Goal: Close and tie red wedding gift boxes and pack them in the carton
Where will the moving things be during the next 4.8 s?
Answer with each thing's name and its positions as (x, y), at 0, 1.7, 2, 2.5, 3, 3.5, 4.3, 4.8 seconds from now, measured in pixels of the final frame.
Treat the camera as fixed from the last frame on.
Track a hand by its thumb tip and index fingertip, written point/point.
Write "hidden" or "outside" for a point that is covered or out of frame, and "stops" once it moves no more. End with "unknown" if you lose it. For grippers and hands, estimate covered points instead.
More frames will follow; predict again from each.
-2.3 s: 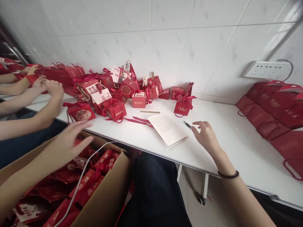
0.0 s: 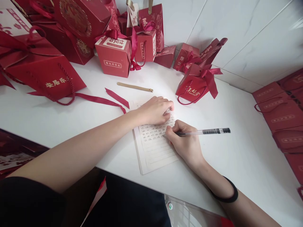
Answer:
black and clear pen: (199, 132) (270, 186) hidden hidden hidden hidden hidden hidden
white notebook with handwriting: (154, 139) (154, 139) (154, 139) (154, 139) (154, 139) (154, 139) (156, 127) (154, 112)
red floral gift box with gold loop handle: (153, 23) (153, 23) (153, 23) (153, 23) (153, 23) (153, 23) (153, 23) (151, 16)
right hand: (168, 128)/(178, 138) (189, 120)/(185, 116) (189, 121)/(185, 118) (188, 121)/(184, 118) (189, 121)/(185, 118) (190, 120)/(183, 115) (162, 134)/(159, 127) (158, 127)/(160, 123)

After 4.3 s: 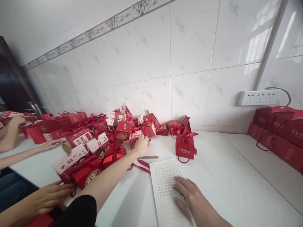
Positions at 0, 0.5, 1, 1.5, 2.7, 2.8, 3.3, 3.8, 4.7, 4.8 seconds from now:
white notebook with handwriting: (168, 189) (166, 173) (167, 170) (175, 180) (171, 191) stops
red floral gift box with gold loop handle: (151, 119) (151, 118) (149, 119) (158, 107) (193, 179) (193, 179) (192, 180) (192, 179) stops
loose red ribbon: (142, 166) (142, 166) (142, 166) (142, 166) (142, 166) (142, 166) (148, 158) (164, 117) (165, 132) (165, 132)
left hand: (148, 144)/(148, 142) (160, 122)/(159, 116) (157, 119)/(154, 119) (159, 106)/(155, 102) (146, 168)/(156, 155) (147, 168)/(155, 155) (143, 158)/(143, 153) (159, 120)/(157, 111) (187, 159)/(184, 160) (187, 159)/(184, 160)
right hand: (176, 196)/(172, 189) (174, 191)/(174, 185) (172, 186)/(174, 183) (186, 187)/(179, 181) (196, 170)/(196, 171) (195, 170)/(196, 171) (194, 169)/(193, 168) (194, 170)/(192, 167) (192, 171)/(194, 165) (193, 171)/(197, 161)

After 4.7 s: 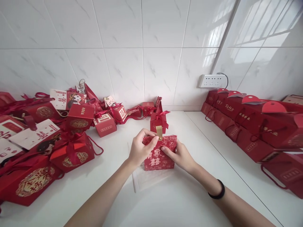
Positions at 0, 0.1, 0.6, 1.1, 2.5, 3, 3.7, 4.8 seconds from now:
red floral gift box with gold loop handle: (160, 153) (160, 153) (164, 154) (176, 145) (165, 169) stops
left hand: (158, 136)/(155, 138) (157, 136)/(154, 138) (162, 142)/(162, 141) (167, 152)/(167, 144) (163, 151)/(175, 143) (165, 152)/(176, 141) (164, 152)/(175, 143) (165, 153)/(171, 143)
right hand: (162, 146)/(163, 141) (162, 146)/(166, 137) (154, 171)/(169, 132) (180, 139)/(178, 131) (172, 155)/(175, 153) (172, 153)/(176, 153) stops

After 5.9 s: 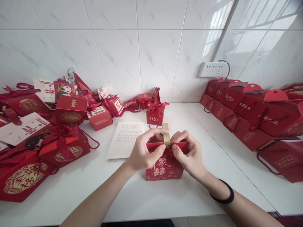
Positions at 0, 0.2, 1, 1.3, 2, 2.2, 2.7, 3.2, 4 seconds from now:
red floral gift box with gold loop handle: (164, 162) (164, 163) (164, 162) (164, 162) (165, 163) (165, 164) (165, 172) outside hidden
left hand: (163, 146)/(168, 135) (164, 146)/(169, 135) (164, 146)/(169, 135) (163, 146)/(168, 135) (163, 146)/(168, 136) (165, 147)/(162, 127) (159, 188)/(157, 156) unknown
right hand: (173, 145)/(176, 146) (172, 145)/(176, 147) (172, 146)/(176, 147) (172, 146)/(176, 148) (170, 146)/(174, 145) (168, 145)/(171, 144) (167, 150)/(168, 152) outside/(105, 223) outside/(115, 206)

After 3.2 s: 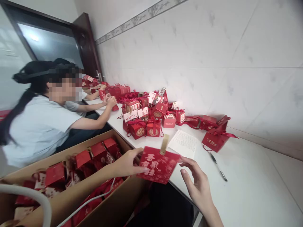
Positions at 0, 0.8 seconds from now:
red floral gift box with gold loop handle: (158, 165) (88, 166)
left hand: (147, 168)/(149, 153) (80, 171)/(82, 170)
right hand: (181, 168)/(178, 161) (164, 178)/(166, 169)

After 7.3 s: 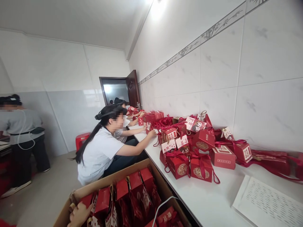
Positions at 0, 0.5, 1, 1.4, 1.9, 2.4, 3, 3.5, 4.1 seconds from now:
red faceted gift box with ribbon bow: (204, 141) (204, 141) (204, 141) (204, 141) (206, 135) (205, 136) (239, 161) outside outside
left hand: (90, 200)/(87, 203) (150, 190)/(151, 185) unknown

